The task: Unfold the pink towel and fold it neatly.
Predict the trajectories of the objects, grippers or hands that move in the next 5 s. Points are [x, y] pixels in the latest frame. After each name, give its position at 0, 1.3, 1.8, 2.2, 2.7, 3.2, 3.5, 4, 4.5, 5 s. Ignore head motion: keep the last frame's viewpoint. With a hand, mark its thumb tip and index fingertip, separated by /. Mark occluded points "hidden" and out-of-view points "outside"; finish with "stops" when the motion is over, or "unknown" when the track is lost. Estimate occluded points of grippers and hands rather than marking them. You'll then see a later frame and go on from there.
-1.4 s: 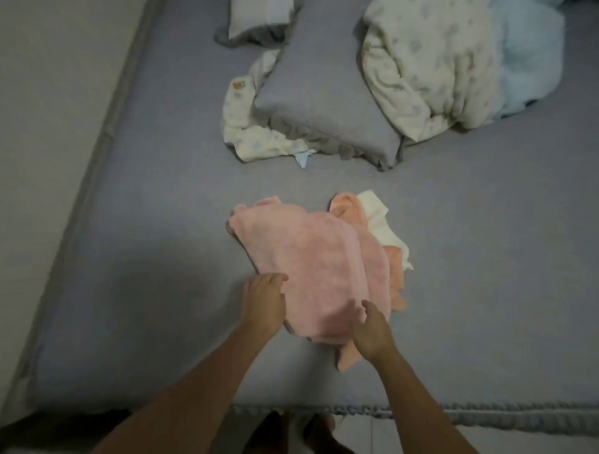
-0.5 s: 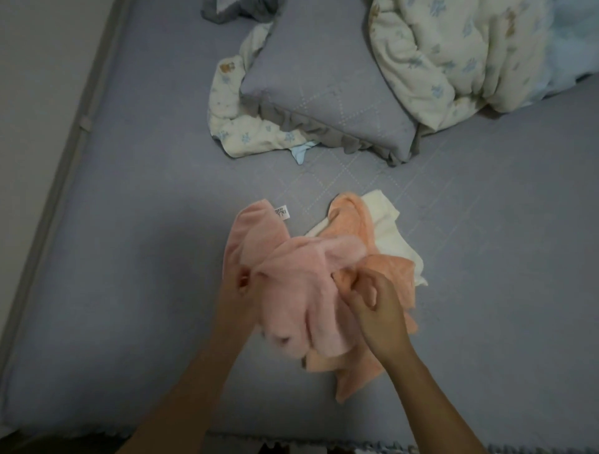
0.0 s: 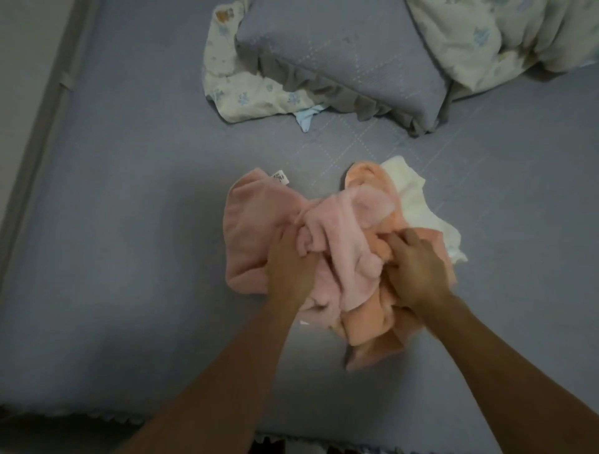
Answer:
pink towel: [309, 243] [330, 303] [317, 302] [290, 312] [233, 111] [292, 315] [293, 310] [287, 297] [292, 283] [286, 275]
orange towel: [386, 271] [506, 251] stops
left hand: [316, 238]/[312, 230] [276, 319]/[294, 302] [248, 391]/[236, 340] [167, 302]/[157, 304] outside [200, 395]/[200, 397] [227, 291]/[220, 268] [215, 259]/[205, 262] [221, 202]/[218, 212] [215, 240]/[211, 235]
right hand: [390, 263]/[381, 238] [376, 353]/[367, 342] [376, 355]/[374, 351] [455, 258]/[445, 256] outside [389, 393]/[386, 406] [371, 306]/[380, 292] [378, 211]/[379, 211] [354, 254]/[370, 247] [357, 247]/[359, 249]

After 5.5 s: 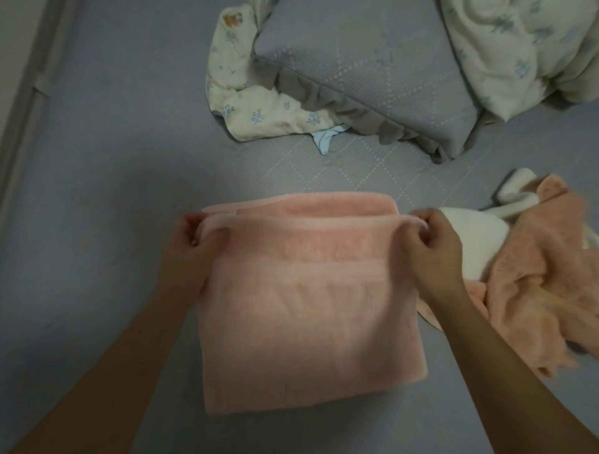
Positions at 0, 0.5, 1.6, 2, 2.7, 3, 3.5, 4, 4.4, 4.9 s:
pink towel: [311, 300] [310, 297] [310, 344] [311, 342] [311, 327] [309, 330] [311, 322] [311, 317] [311, 322] [317, 352]
left hand: [225, 232]/[214, 225] [230, 264]/[214, 268] [215, 375]/[203, 366] [244, 265]/[241, 264] [221, 243]/[222, 245] [223, 252]/[224, 247] [218, 240]/[220, 240] [226, 319]/[217, 326] [214, 419]/[217, 435] [216, 450]/outside
right hand: [408, 227]/[404, 220] [382, 262]/[386, 266] [402, 324]/[409, 329] [385, 273]/[389, 267] [406, 235]/[394, 224] [388, 262]/[387, 250] [391, 210]/[391, 209] [396, 321]/[404, 311] [408, 400]/[425, 429] [432, 439]/outside

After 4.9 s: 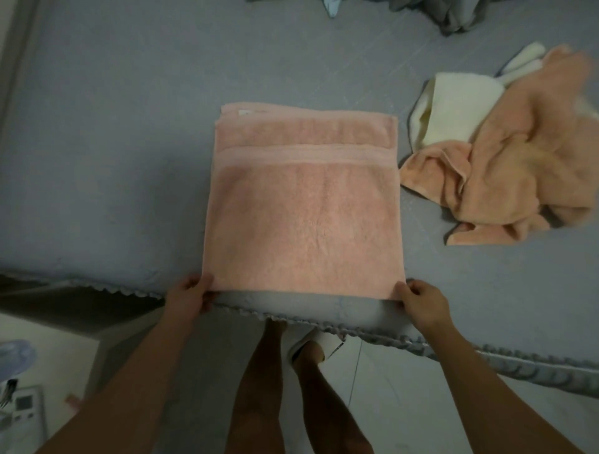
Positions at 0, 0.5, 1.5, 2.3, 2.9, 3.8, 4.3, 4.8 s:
pink towel: [305, 203] [303, 185] [309, 164] [310, 167] [299, 189] [349, 252] [352, 231] [355, 222]
left hand: [209, 275]/[211, 282] [165, 224]/[180, 213] [217, 119]/[215, 128] [238, 147]/[224, 118] [230, 208]/[233, 207] [310, 294]/[325, 262] [343, 194]/[345, 168] [353, 169]/[344, 170]
right hand: [399, 284]/[399, 300] [430, 240]/[424, 248] [397, 148]/[404, 159] [372, 172]/[394, 146] [230, 270]/[253, 215] [384, 288]/[384, 283] [407, 205]/[407, 206] [408, 189]/[409, 187]

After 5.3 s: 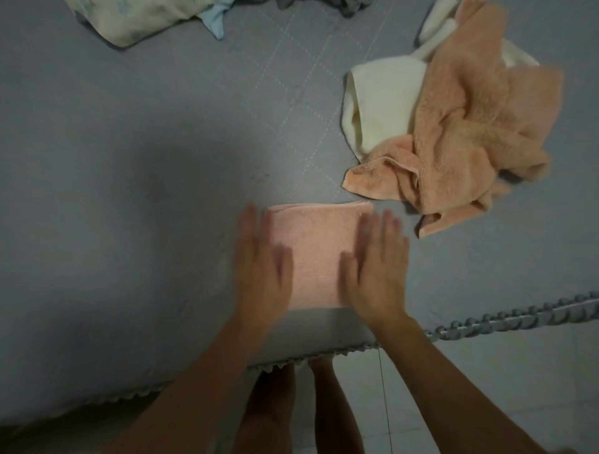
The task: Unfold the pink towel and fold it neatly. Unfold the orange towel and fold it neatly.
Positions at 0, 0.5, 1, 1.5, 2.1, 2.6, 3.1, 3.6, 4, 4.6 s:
pink towel: [318, 255] [318, 251] [328, 260] [507, 246] [556, 223] [563, 221] stops
orange towel: [465, 126] [465, 126] [465, 126] [465, 126] [460, 120] [471, 147] [333, 204] [293, 245] [296, 248] [291, 245]
left hand: [286, 246]/[266, 213] [301, 255]/[293, 223] [293, 257]/[296, 258] [521, 256]/[520, 224] [533, 152]/[525, 116] [544, 216]/[502, 178] [252, 215]/[262, 164] [216, 330]/[194, 277] [253, 314]/[246, 304] [202, 275]/[192, 251]
right hand: [349, 250]/[376, 215] [336, 255]/[355, 216] [379, 264]/[374, 264] outside [590, 223]/outside [539, 159]/[498, 176] [403, 184]/[374, 179] [357, 279]/[356, 279] [328, 269]/[327, 280] [320, 248]/[329, 251]

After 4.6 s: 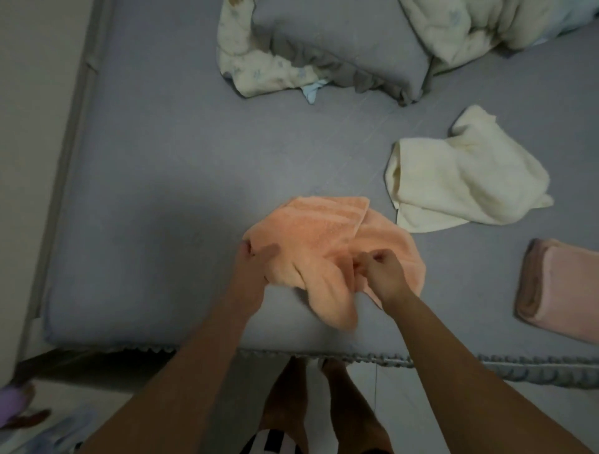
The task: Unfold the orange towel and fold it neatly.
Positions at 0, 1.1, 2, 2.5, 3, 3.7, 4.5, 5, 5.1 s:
orange towel: [332, 253] [294, 112] [317, 262] [316, 261] [312, 259] [309, 247] [310, 252] [305, 241] [304, 241]
left hand: [277, 250]/[269, 235] [125, 64]/[115, 35] [265, 349]/[265, 350] [246, 224]/[222, 214] [221, 191]/[221, 191] [263, 227]/[253, 228] [231, 228]/[234, 226] [213, 189]/[214, 194] [209, 185]/[212, 191]
right hand: [358, 253]/[363, 259] outside/[446, 3] [385, 299]/[392, 302] [379, 225]/[382, 229] [341, 170]/[349, 168] [363, 189]/[370, 184] [368, 190]/[372, 196] [341, 154]/[344, 148] [344, 159]/[348, 153]

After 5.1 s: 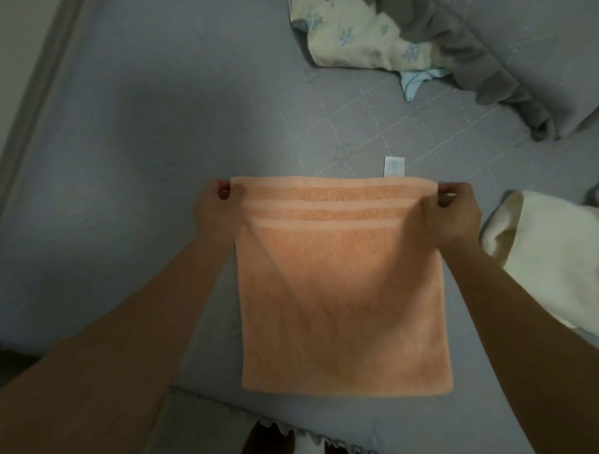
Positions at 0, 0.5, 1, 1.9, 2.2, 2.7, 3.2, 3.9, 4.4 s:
orange towel: [342, 285] [340, 277] [340, 290] [344, 324] [339, 294] [332, 253] [332, 252] [335, 261] [357, 303]
left hand: [236, 182]/[238, 190] [248, 236]/[237, 239] [245, 382]/[246, 391] [226, 395]/[231, 397] [223, 329]/[228, 317] [230, 202]/[231, 206] [297, 250]/[295, 215] [251, 265]/[241, 235] [282, 367]/[282, 353]
right hand: [435, 197]/[441, 187] [428, 270]/[426, 270] [436, 378]/[443, 400] [468, 401]/[469, 405] [461, 322]/[456, 304] [422, 202]/[426, 196] [312, 258]/[321, 219] [394, 293]/[395, 306] [373, 373]/[369, 374]

